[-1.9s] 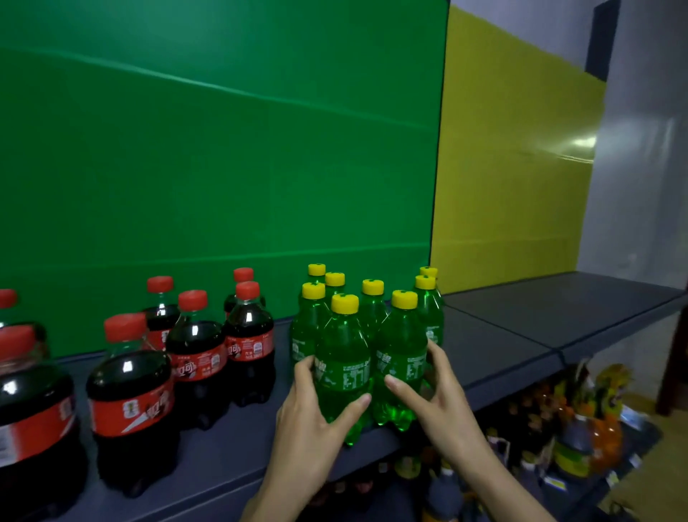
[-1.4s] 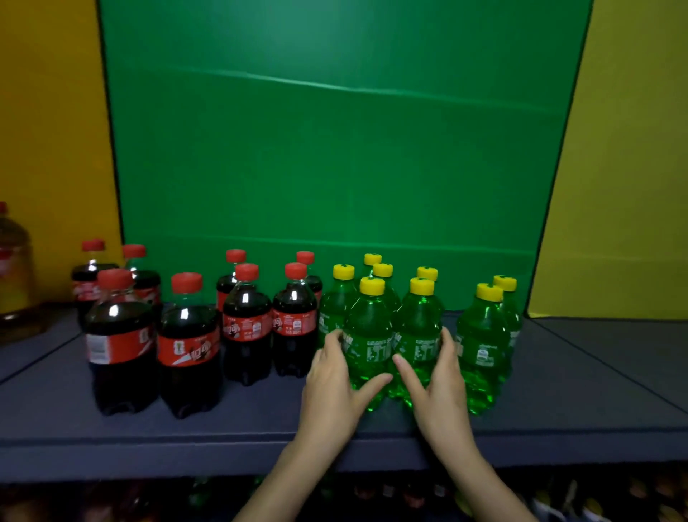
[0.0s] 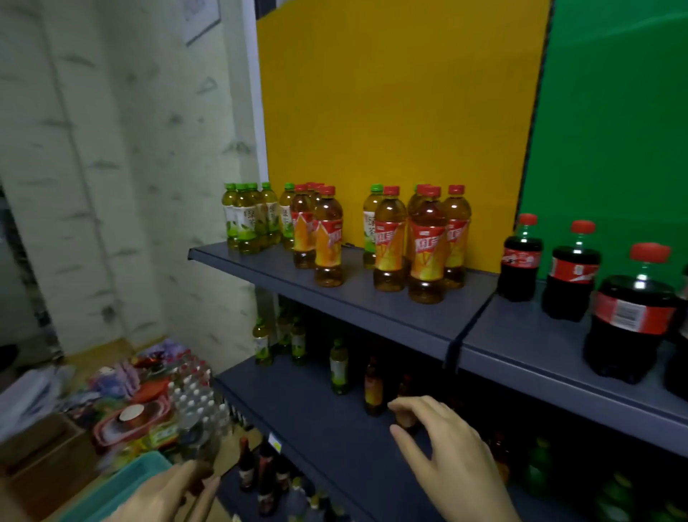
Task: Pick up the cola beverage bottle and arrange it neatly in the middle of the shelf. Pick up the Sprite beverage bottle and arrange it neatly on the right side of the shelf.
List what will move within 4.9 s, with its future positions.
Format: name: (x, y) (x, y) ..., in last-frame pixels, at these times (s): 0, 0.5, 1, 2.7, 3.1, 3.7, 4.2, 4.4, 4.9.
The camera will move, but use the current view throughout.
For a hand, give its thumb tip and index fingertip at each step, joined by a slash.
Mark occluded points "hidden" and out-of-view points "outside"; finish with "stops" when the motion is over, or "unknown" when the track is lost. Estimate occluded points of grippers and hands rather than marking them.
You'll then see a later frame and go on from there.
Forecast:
green tea bottle: (372, 226) (372, 226) (372, 226) (383, 218) (363, 195) (328, 152) (266, 134) (240, 134) (227, 193)
green tea bottle: hidden (419, 215) (419, 215) hidden (410, 197) (380, 139) (310, 118) (281, 116) (251, 185)
right hand: (389, 411)/(380, 388) (328, 320)/(326, 308) (342, 238)/(343, 218) unknown

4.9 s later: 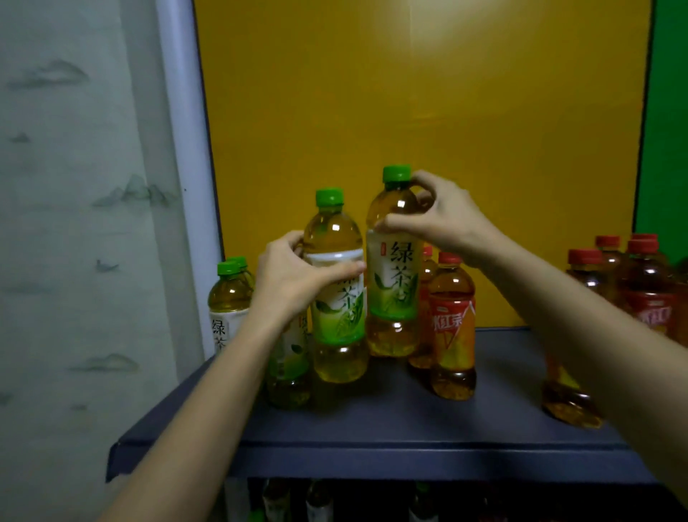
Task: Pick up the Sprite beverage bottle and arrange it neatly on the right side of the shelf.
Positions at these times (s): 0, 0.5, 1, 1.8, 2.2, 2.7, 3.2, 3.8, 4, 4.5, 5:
green tea bottle: (335, 288) (331, 347) (329, 337) (328, 339) (328, 339) (328, 339) (328, 339) (328, 339) (328, 339) (330, 332) (375, 318)
green tea bottle: (394, 263) (376, 333) (369, 326) (364, 323) (364, 323) (364, 323) (364, 323) (364, 323) (364, 323) (365, 322) (415, 312)
red-capped iced black tea bottle: (451, 326) (451, 326) (451, 326) (451, 326) (451, 326) (448, 325) (464, 321) (494, 314) stops
red-capped iced black tea bottle: (425, 307) (425, 307) (425, 307) (425, 307) (425, 307) (425, 307) (442, 299) (515, 294) (518, 291) hidden hidden
red-capped iced black tea bottle: (380, 292) (380, 292) (380, 292) (380, 292) (380, 292) (385, 292) (418, 292) (462, 296) stops
left hand: (366, 268)/(335, 243) (357, 326)/(315, 293) (360, 333)/(293, 290) (436, 347)/(432, 324) (401, 300)/(373, 301) (401, 299)/(369, 297) (430, 284)/(414, 308) (466, 307)/(460, 305) (455, 327)/(458, 327) (350, 379)/(310, 341) (388, 353)/(358, 316)
right hand: (375, 219)/(387, 179) (354, 305)/(376, 262) (353, 334)/(371, 303) (472, 343)/(465, 320) (455, 342)/(475, 300) (432, 355)/(450, 306) (452, 348)/(468, 311) (474, 340)/(503, 311) (480, 362)/(521, 318) (354, 362)/(366, 327) (404, 346)/(422, 313)

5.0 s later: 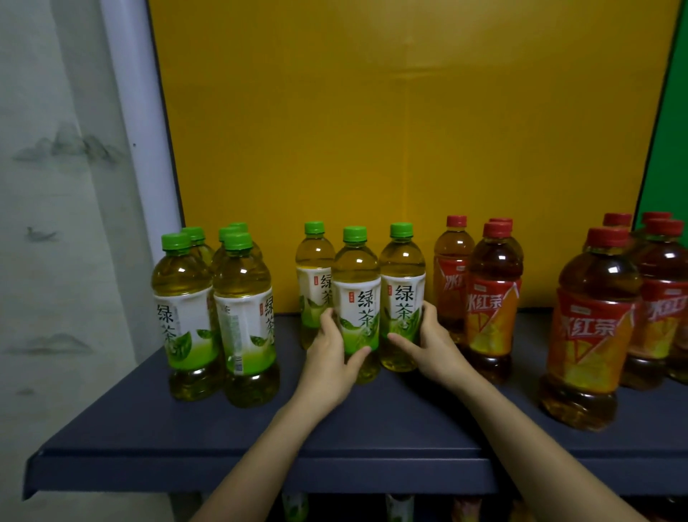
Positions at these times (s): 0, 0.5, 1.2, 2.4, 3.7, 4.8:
green tea bottle: (356, 303) (361, 290) stops
green tea bottle: (402, 297) (405, 288) (399, 269) stops
green tea bottle: (315, 285) (315, 285) (315, 285) (324, 306) (415, 305) (413, 306)
green tea bottle: (244, 320) (244, 320) (244, 316) (253, 322) (364, 307) (365, 309)
green tea bottle: (185, 316) (185, 316) (185, 316) (185, 316) (185, 316) (201, 317)
green tea bottle: hidden hidden hidden (234, 298) (234, 298) (279, 303)
left hand: (369, 343)/(336, 300) (368, 328)/(343, 289) (280, 347)/(220, 318) (280, 362)/(252, 323) (373, 357)/(346, 314) (205, 365)/(194, 337)
right hand: (387, 335)/(409, 296) (395, 322)/(418, 287) (318, 322)/(332, 281) (300, 350)/(330, 311) (405, 355)/(439, 311) (244, 343)/(278, 309)

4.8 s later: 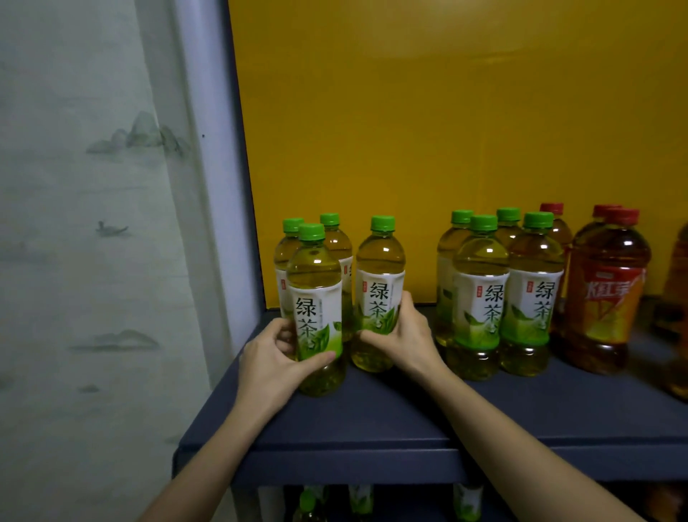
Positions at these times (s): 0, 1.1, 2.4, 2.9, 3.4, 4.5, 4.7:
green tea bottle: (315, 309) (371, 282) (346, 266) stops
green tea bottle: (378, 294) (413, 279) (392, 266) stops
green tea bottle: (288, 282) (288, 282) (267, 288) (262, 289) (251, 297) (367, 301) (366, 298)
green tea bottle: (335, 274) (335, 274) (319, 277) (306, 281) (300, 291) (417, 298) (416, 297)
left hand: (338, 357)/(308, 329) (386, 319)/(350, 298) (291, 311)/(255, 296) (286, 318)/(254, 301) (277, 330)/(246, 305) (395, 339)/(363, 312) (392, 338)/(362, 313)
right hand: (356, 334)/(381, 300) (398, 322)/(422, 281) (293, 314)/(334, 283) (289, 323)/(319, 290) (282, 338)/(310, 309) (394, 342)/(423, 307) (394, 341)/(422, 304)

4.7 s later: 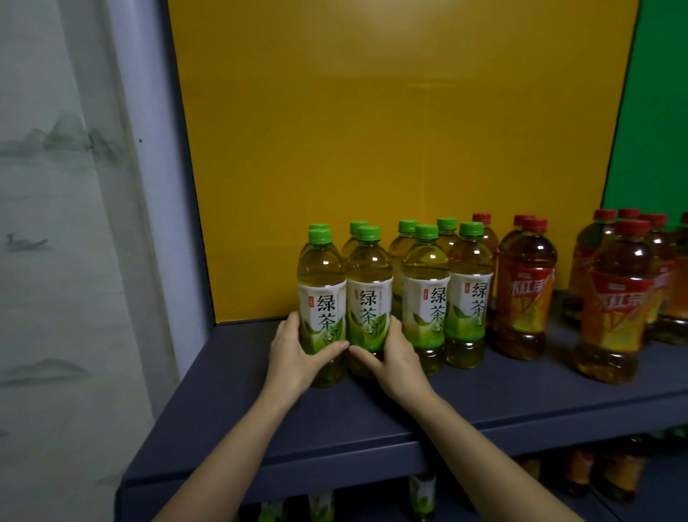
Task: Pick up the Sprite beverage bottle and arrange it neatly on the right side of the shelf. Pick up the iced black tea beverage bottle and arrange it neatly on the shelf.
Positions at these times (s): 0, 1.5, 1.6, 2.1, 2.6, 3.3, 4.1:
red-capped iced black tea bottle: hidden outside outside (687, 276) (676, 267) (641, 263) (644, 261)
red-capped iced black tea bottle: hidden (645, 263) (645, 263) (645, 263) (625, 261) (603, 263) (599, 263)
left hand: (348, 343)/(318, 321) outside outside (679, 287)/(635, 274) (641, 286)/(595, 269) (623, 285)/(578, 273) outside
right hand: (350, 346)/(375, 309) outside outside (677, 310)/(674, 287) (664, 292)/(659, 276) (636, 289)/(626, 271) (637, 289)/(635, 269)

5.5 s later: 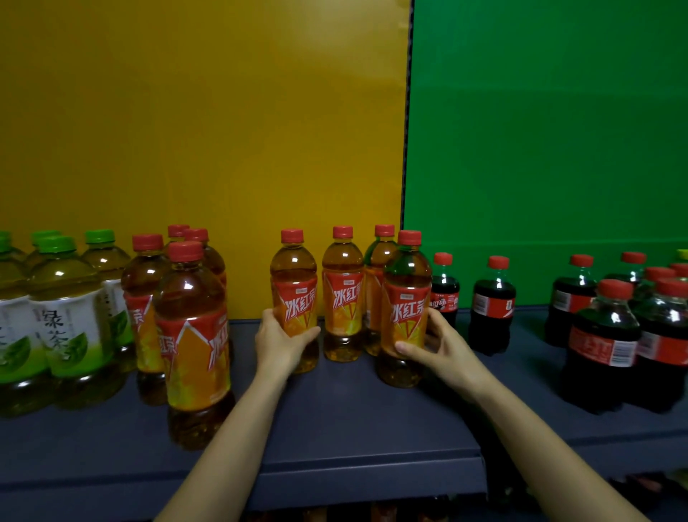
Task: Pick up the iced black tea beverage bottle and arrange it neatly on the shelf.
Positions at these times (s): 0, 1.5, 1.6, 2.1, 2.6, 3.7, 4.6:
red-capped iced black tea bottle: (193, 344) (193, 344) (195, 343) (260, 320) (283, 304) (282, 295) (276, 293)
red-capped iced black tea bottle: (148, 319) (148, 319) (148, 319) (148, 319) (148, 319) (148, 319) (133, 321)
red-capped iced black tea bottle: (210, 288) (210, 288) (210, 288) (210, 288) (205, 297) (251, 295) (251, 295)
red-capped iced black tea bottle: (295, 300) (346, 310) stops
left hand: (319, 326)/(283, 306) (182, 389)/(177, 392) (162, 385)/(160, 384) (212, 350)/(189, 305) (228, 331)/(179, 309) (221, 348)/(218, 327) (154, 352)/(118, 322)
right hand: (396, 346)/(404, 305) (238, 411)/(244, 352) (191, 418)/(205, 348) (221, 362)/(268, 318) (252, 343)/(302, 305) (257, 360)/(289, 315) (161, 331)/(203, 299)

